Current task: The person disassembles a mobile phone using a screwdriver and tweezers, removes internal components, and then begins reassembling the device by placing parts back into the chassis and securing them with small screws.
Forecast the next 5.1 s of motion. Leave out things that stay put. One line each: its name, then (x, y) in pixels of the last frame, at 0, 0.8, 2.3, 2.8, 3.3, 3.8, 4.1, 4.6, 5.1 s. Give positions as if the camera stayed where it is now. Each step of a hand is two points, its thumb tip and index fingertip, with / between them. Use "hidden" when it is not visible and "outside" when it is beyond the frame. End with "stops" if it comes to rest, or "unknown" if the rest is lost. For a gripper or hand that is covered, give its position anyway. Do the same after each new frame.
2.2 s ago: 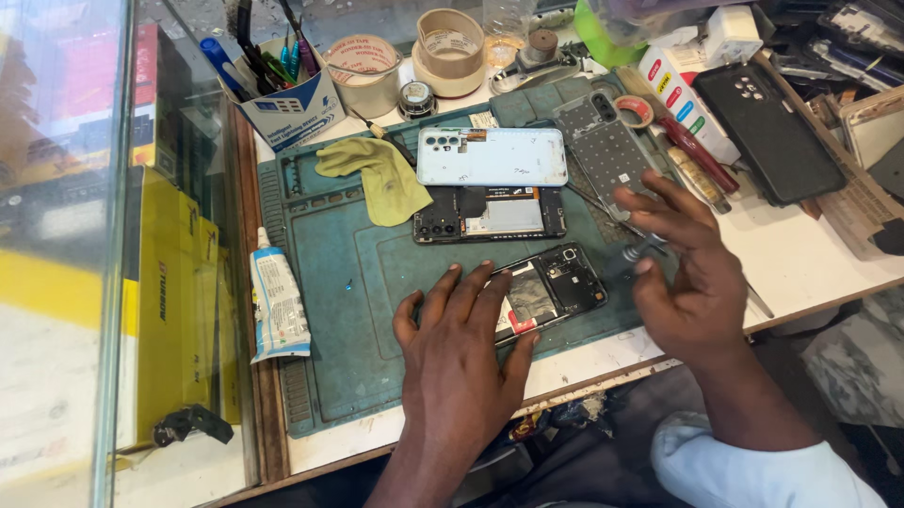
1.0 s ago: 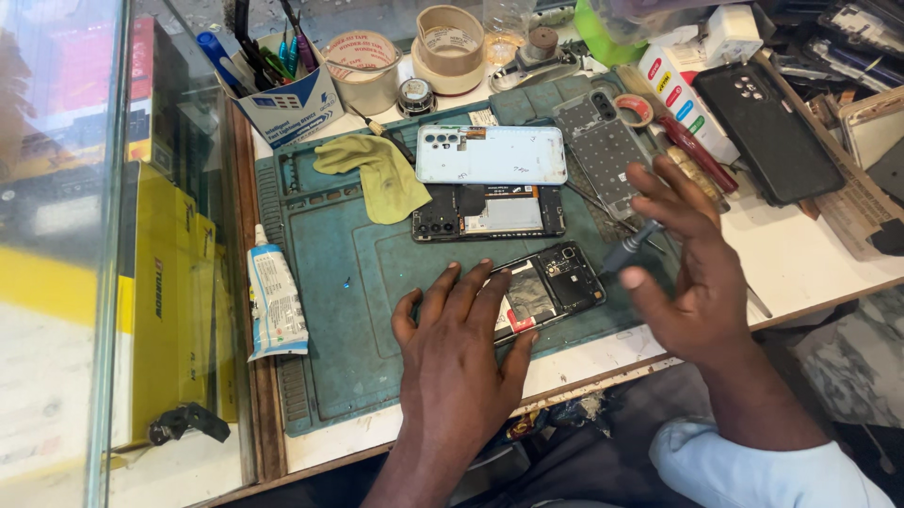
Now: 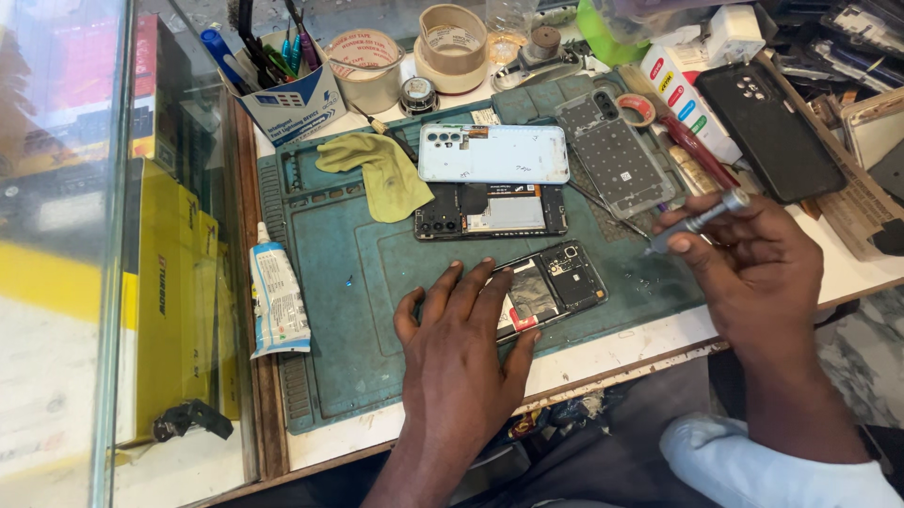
small grey-blue precision screwdriver: (695, 223) (691, 217) (630, 231) (626, 227) (630, 222) (632, 222) (631, 226) stops
right hand: (677, 233)/(696, 204) (655, 231)/(685, 209) (603, 242)/(632, 191) (618, 251)/(632, 188) (614, 246)/(638, 181) (617, 241)/(634, 183) (643, 253)/(634, 187) (637, 247)/(632, 178) (633, 244)/(627, 177)

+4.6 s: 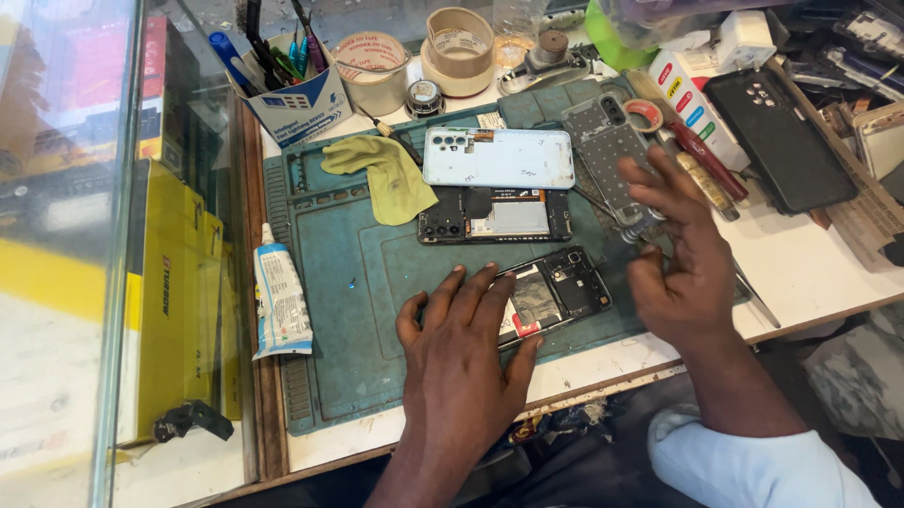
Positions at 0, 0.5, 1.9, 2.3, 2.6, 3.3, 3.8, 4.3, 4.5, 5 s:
small grey-blue precision screwdriver: (636, 230) (630, 234) (634, 225) (633, 233) (633, 231) (659, 227) (710, 225) (646, 216) (635, 194) (621, 209)
right hand: (642, 253)/(638, 184) (638, 250)/(633, 183) (621, 247)/(636, 186) (624, 251)/(639, 198) (631, 253)/(645, 196) (645, 248)/(699, 160) (689, 227)/(708, 210) (626, 242)/(637, 204) (611, 221)/(666, 134) (598, 229)/(631, 157)

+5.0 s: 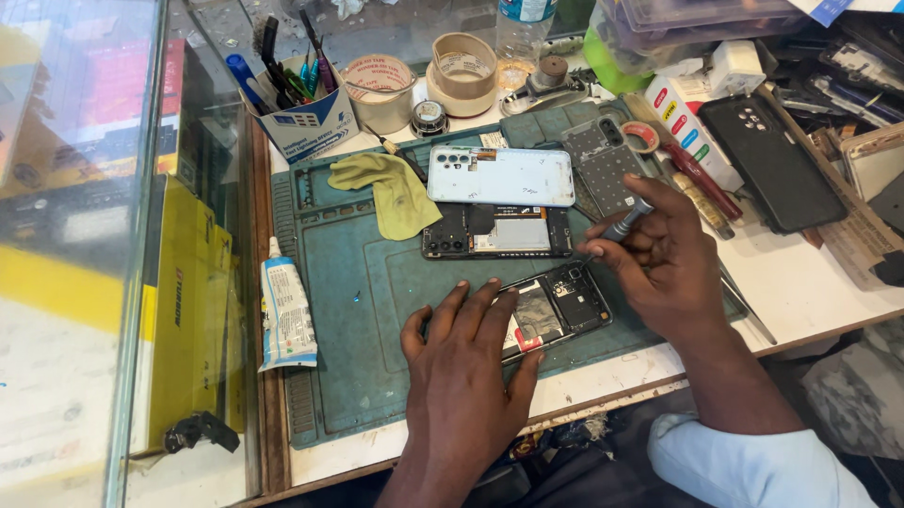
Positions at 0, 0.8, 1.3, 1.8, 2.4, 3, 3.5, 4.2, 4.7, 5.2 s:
right hand: (597, 246)/(629, 177) (590, 253)/(610, 200) (599, 244)/(623, 181) (613, 240)/(630, 169) (638, 246)/(626, 177) (617, 237)/(626, 178) (631, 240)/(619, 182) (615, 244)/(628, 182) (609, 254)/(623, 191) (606, 247)/(622, 184)

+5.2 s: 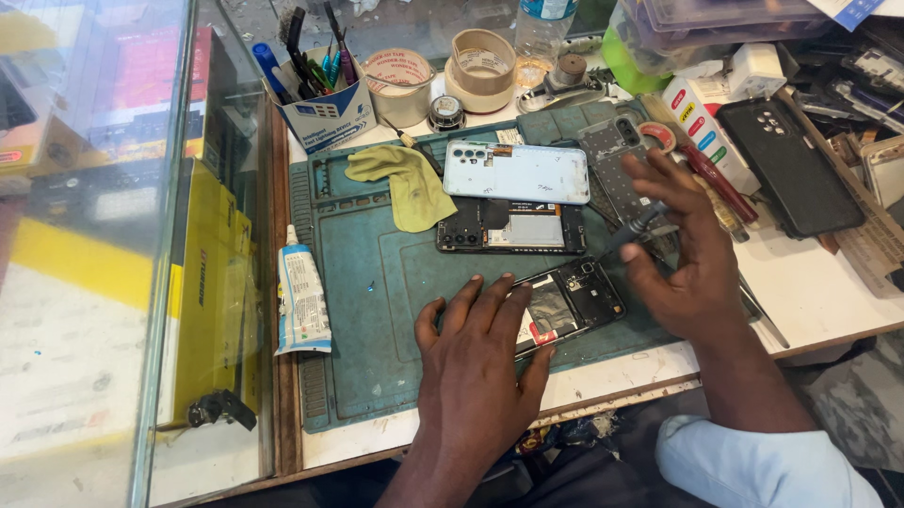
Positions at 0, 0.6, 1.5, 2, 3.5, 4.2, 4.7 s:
small grey-blue precision screwdriver: (636, 227) (642, 224) (635, 231) (631, 224) (620, 226) (614, 219) (610, 222)
left hand: (543, 354)/(519, 287) (581, 372)/(527, 284) (549, 357)/(526, 297) stops
right hand: (619, 246)/(637, 184) (619, 236)/(637, 184) (642, 246)/(643, 195) (617, 245)/(635, 174) (600, 243)/(618, 180) (613, 240)/(608, 177) (612, 242)/(606, 174)

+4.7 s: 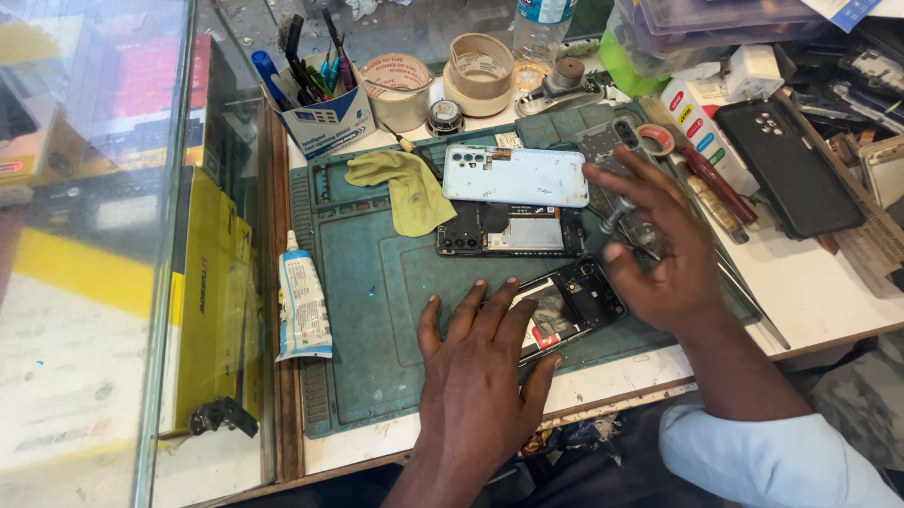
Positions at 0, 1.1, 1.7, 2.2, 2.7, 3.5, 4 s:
right hand: (611, 245)/(605, 177) (594, 247)/(602, 187) (611, 237)/(612, 183) (597, 244)/(607, 180) (620, 236)/(612, 173) (646, 237)/(612, 186) (603, 243)/(627, 162)

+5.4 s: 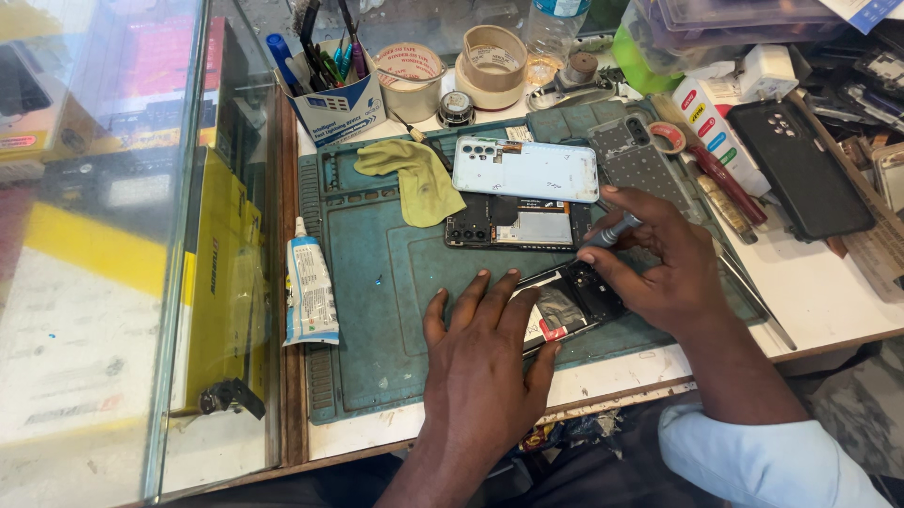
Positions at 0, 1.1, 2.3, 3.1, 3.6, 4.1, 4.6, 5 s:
right hand: (586, 255)/(607, 188) (609, 244)/(594, 188) (593, 242)/(597, 179) (589, 251)/(598, 182) (606, 252)/(603, 184) (618, 249)/(599, 195) (609, 249)/(634, 170) (603, 252)/(623, 176)

